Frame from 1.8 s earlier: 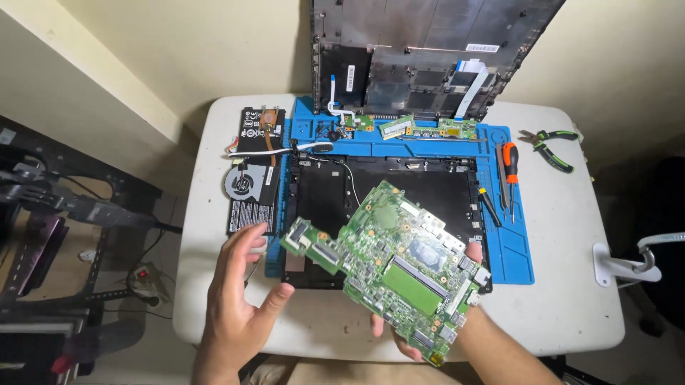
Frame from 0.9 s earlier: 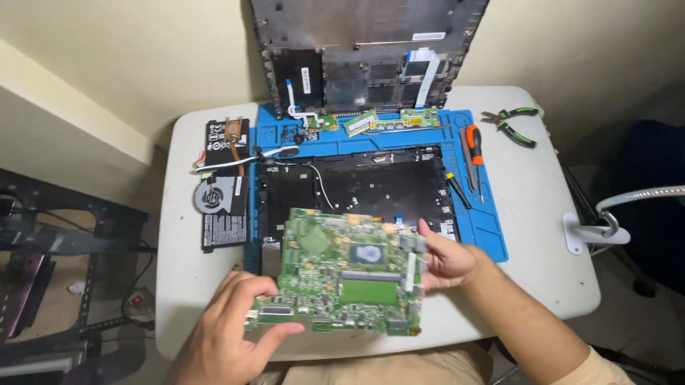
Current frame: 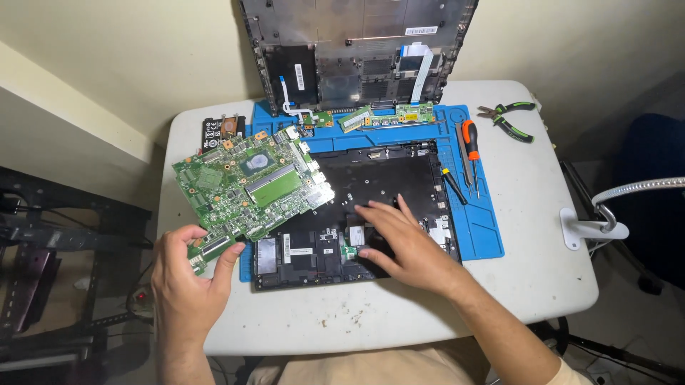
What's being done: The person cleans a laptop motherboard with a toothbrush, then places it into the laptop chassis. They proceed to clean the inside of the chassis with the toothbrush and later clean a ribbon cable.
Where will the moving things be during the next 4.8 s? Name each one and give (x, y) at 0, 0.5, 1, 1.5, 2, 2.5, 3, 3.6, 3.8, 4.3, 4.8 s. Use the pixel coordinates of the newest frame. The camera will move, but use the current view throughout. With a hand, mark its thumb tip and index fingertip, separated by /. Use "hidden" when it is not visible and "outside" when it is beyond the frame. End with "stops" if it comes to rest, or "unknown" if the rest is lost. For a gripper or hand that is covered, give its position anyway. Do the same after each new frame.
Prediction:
green laptop motherboard: (253, 185) (362, 182) (328, 162) (296, 247) (304, 237) stops
white and black toothbrush: (241, 157) (241, 157) (241, 157) (241, 157) (241, 157) (241, 157) (241, 157) (241, 157) (241, 156) (225, 117) (399, 157)
left hand: (239, 246)/(202, 237) (341, 225)/(319, 206) (308, 213)/(284, 199) (264, 298)/(240, 280) (269, 288)/(248, 260) (229, 323)/(219, 316) (206, 322)/(202, 321) (211, 205)/(205, 191) (235, 167)/(231, 149) (221, 136)/(220, 125) (379, 152)/(398, 152)
right hand: (360, 254)/(355, 209) (373, 295)/(362, 266) (411, 273)/(406, 251) (466, 229)/(472, 218) (461, 225)/(465, 214) (454, 228)/(457, 218) (458, 228)/(463, 217) (456, 221)/(458, 211) (460, 221)/(461, 211) (456, 216)/(457, 208) (454, 220)/(462, 198)

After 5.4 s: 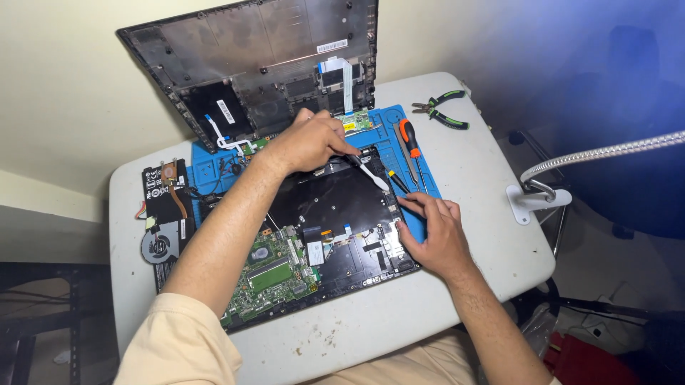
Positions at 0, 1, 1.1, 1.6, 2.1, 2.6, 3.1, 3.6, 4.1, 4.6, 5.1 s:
white and black toothbrush: (352, 159) (342, 145) (361, 171) (345, 146) (330, 143) (316, 152) (329, 162) (339, 164) (338, 172) (335, 167) (339, 176)
left hand: (338, 153)/(355, 155) (337, 146)/(345, 148) (348, 162)/(356, 162) (335, 143)/(343, 142) (322, 144)/(330, 143) (310, 154)/(320, 149) (315, 171)/(327, 167) (325, 178)/(334, 176) (324, 185)/(333, 182) (324, 183)/(333, 179) (325, 189)/(337, 180)

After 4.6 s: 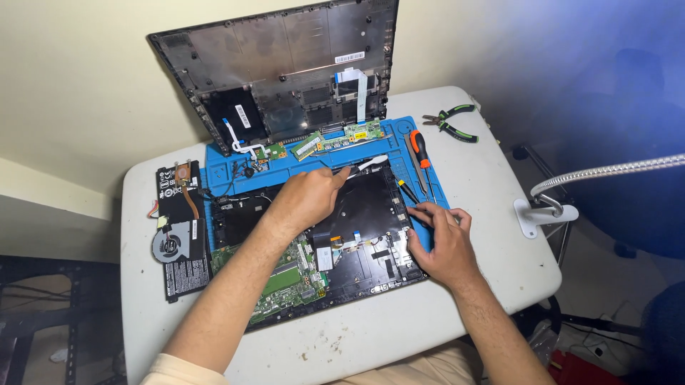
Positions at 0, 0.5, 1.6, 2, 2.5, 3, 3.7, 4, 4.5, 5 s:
white and black toothbrush: (347, 172) (350, 181) (352, 182) (359, 202) (366, 192) (357, 190) (352, 183) (346, 174) (356, 190) (353, 181)
left hand: (335, 187)/(344, 184) (337, 193)/(348, 185) (335, 198)/(351, 184) (347, 218)/(353, 216) (350, 205)/(366, 188) (337, 203)/(355, 188) (335, 189)/(353, 183) (328, 180)/(347, 177) (342, 180)/(356, 183) (350, 188)/(358, 184)
right hand: (410, 228)/(417, 210) (411, 228)/(417, 210) (411, 229)/(418, 210) (411, 229)/(418, 210) (411, 229)/(418, 210) (411, 229)/(418, 208) (410, 228)/(417, 208) (409, 229)/(417, 209) (411, 230)/(417, 208) (432, 229)/(420, 212)

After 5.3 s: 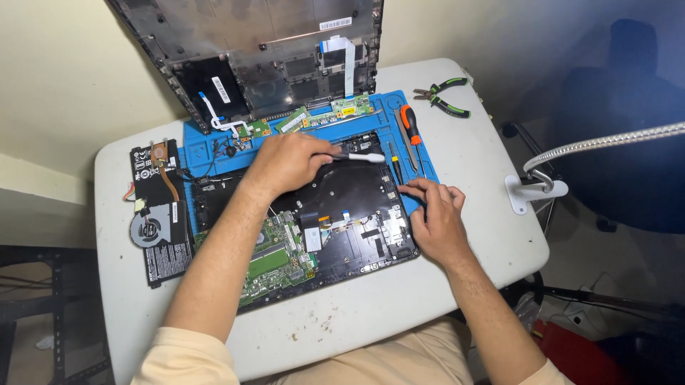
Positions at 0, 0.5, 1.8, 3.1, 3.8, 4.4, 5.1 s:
white and black toothbrush: (338, 156) (353, 188) (356, 185) (351, 165) (321, 184) (291, 216) (329, 187)
left hand: (336, 167)/(342, 162) (345, 186)/(350, 184) (344, 184)/(347, 183) (346, 167)/(353, 167) (310, 186)/(319, 178) (273, 224)/(286, 216) (318, 189)/(327, 182)
right hand: (421, 210)/(408, 192) (419, 208)/(409, 190) (420, 207)/(411, 189) (419, 208)/(412, 190) (394, 222)/(382, 205) (427, 189)/(429, 194) (433, 187)/(437, 195)

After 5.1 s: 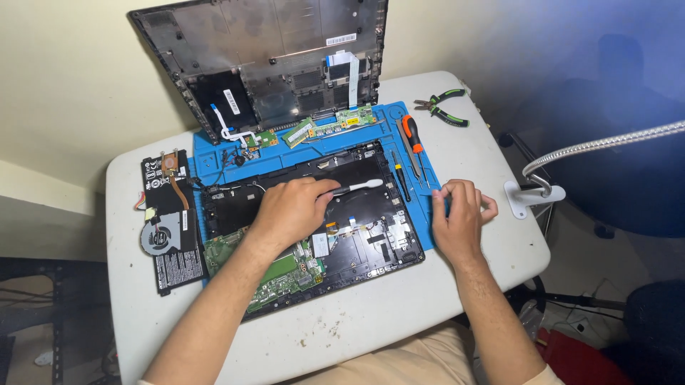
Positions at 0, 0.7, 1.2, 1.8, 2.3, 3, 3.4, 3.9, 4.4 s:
white and black toothbrush: (337, 191) (348, 168) (350, 178) (340, 186) (217, 187) (125, 208) (188, 179) (269, 156) (267, 165)
left hand: (327, 193)/(335, 187) (341, 175)/(345, 171) (343, 184)/(348, 179) (333, 188)/(339, 183) (197, 209)/(207, 207) (131, 229)/(120, 213) (177, 195)/(179, 173) (243, 168)/(265, 150) (216, 275)/(200, 246)
right hand: (437, 191)/(441, 198) (427, 196)/(428, 194) (441, 191)/(440, 181) (446, 186)/(440, 180) (446, 191)/(449, 179) (436, 189)/(445, 195) (448, 193)/(433, 186) (436, 193)/(424, 189) (430, 198)/(431, 188)

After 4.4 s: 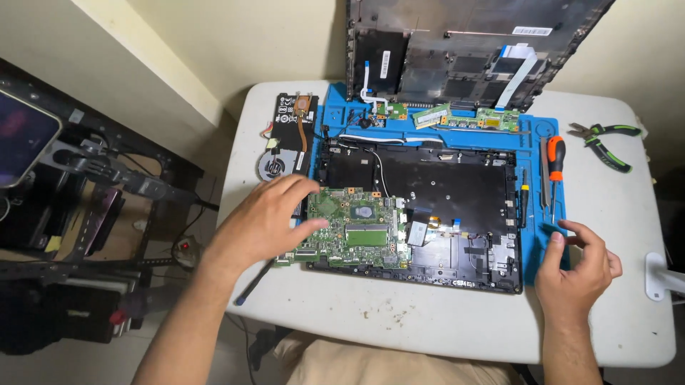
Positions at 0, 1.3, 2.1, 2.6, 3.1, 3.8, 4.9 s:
green laptop motherboard: (353, 227) (413, 177) (451, 184) (451, 186) (453, 185) (455, 183) (465, 186)
left hand: (326, 225)/(319, 193) (376, 224)/(364, 198) (428, 216)/(418, 196) (430, 217)/(420, 197) (433, 218)/(423, 197) (419, 211)/(420, 195) (424, 197)/(431, 184)
right hand: (557, 236)/(565, 226) (546, 203)/(541, 197) (541, 210)/(537, 199) (536, 212)/(535, 204) (541, 209)/(536, 205) (528, 210)/(531, 206) (444, 253)/(454, 233)

